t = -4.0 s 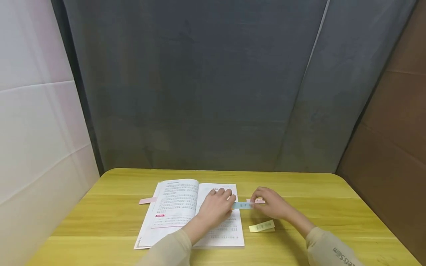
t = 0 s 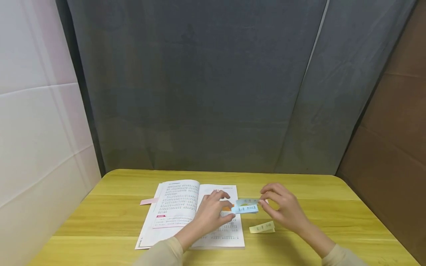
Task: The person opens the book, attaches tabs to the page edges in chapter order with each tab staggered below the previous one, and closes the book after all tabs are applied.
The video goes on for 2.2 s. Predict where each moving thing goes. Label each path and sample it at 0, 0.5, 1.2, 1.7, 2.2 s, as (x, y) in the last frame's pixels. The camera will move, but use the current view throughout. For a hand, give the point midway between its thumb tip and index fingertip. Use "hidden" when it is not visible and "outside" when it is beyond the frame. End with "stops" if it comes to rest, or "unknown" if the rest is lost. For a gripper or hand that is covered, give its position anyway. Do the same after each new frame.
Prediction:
blue paper tab: (248, 202) (258, 200) (260, 201) (260, 201) (256, 200)
blue paper tab: (245, 209) (254, 211) (258, 214) (261, 217) (260, 218)
left hand: (224, 211) (234, 211) (239, 212) (239, 216) (228, 206)
right hand: (250, 201) (260, 200) (263, 201) (262, 202) (258, 200)

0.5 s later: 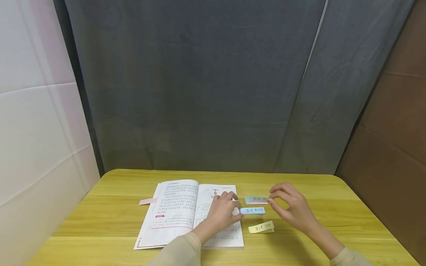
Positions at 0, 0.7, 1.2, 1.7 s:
blue paper tab: (253, 211) (257, 214) (260, 217) (259, 218)

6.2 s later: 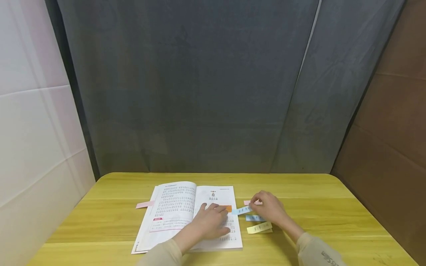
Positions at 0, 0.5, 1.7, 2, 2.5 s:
blue paper tab: (242, 211) (243, 211) (243, 211) (242, 212) (235, 203)
left hand: (220, 220) (199, 238) (193, 239) (191, 237) (187, 230)
right hand: (241, 204) (241, 202) (226, 242) (225, 243) (226, 238)

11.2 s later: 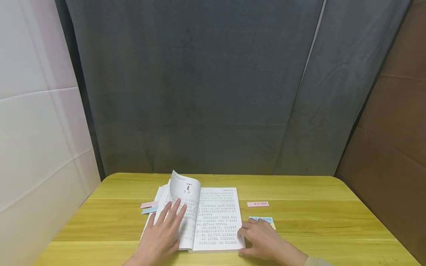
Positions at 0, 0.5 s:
left hand: (173, 221) (170, 230)

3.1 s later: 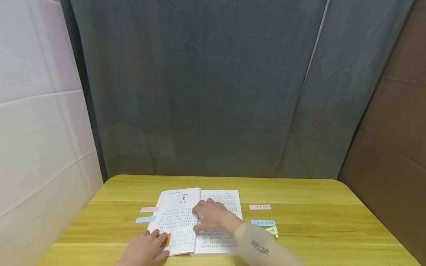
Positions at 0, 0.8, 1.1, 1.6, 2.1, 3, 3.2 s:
right hand: (185, 219) (183, 227) (184, 231) (183, 233) (182, 239) (183, 239) (187, 239)

